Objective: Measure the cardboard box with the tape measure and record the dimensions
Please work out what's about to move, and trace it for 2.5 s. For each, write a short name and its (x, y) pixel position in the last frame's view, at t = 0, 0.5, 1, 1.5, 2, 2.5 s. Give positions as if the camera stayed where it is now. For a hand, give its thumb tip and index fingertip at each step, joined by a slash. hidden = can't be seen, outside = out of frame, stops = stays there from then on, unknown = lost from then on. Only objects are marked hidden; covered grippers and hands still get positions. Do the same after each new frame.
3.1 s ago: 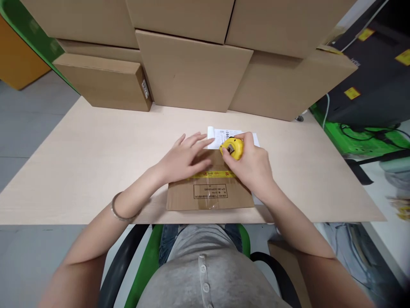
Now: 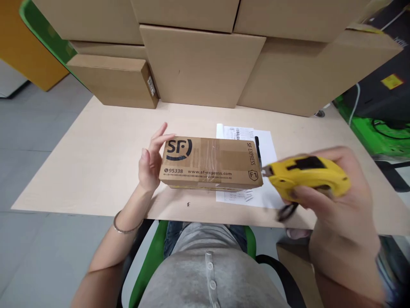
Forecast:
yellow tape measure: hidden (178, 146) (285, 155) (287, 158) (278, 154) (183, 147)
left hand: (141, 151)/(172, 140) (158, 145)/(171, 147) (161, 149)/(174, 146) (162, 148)/(175, 145) (161, 149)/(174, 146) (148, 151)/(174, 143)

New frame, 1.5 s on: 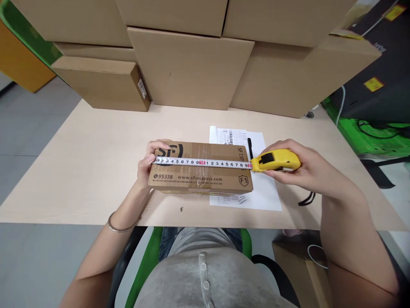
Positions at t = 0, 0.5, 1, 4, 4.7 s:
yellow tape measure: (277, 161) (268, 158) (172, 155) (202, 180) (202, 180)
black pen: (250, 151) (250, 151) (250, 151) (276, 164) (275, 165)
left hand: (151, 155)/(165, 150) (151, 155)/(164, 151) (136, 158)/(164, 148) (176, 155)/(180, 149) (176, 155)/(179, 150)
right hand: (264, 174)/(263, 159) (253, 171)/(254, 158) (165, 168)/(177, 154) (242, 169)/(253, 170) (242, 171)/(253, 170)

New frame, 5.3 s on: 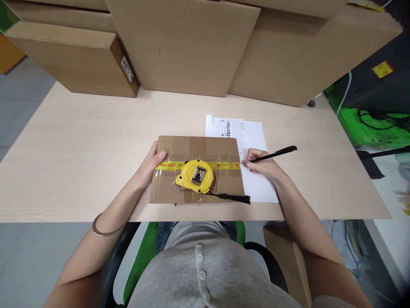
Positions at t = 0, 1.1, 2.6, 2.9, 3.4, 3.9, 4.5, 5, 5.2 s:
yellow tape measure: (196, 176) (196, 176) (196, 176) (196, 176) (158, 171) (195, 173) (264, 171) (264, 172) (259, 175)
black pen: (272, 155) (274, 155) (243, 151) stops
left hand: (165, 149)/(171, 142) (164, 151)/(170, 141) (156, 154)/(168, 148) (148, 150)/(169, 145) (146, 150)/(166, 149) (156, 170)/(169, 150) (156, 175)/(168, 149) stops
right hand: (238, 164)/(251, 163) (240, 162)/(249, 163) (242, 154)/(254, 165) (203, 175)/(210, 158) (154, 186)/(149, 160) (193, 183)/(172, 168) (262, 180)/(248, 164) (259, 181)/(248, 159) (246, 186)/(248, 175)

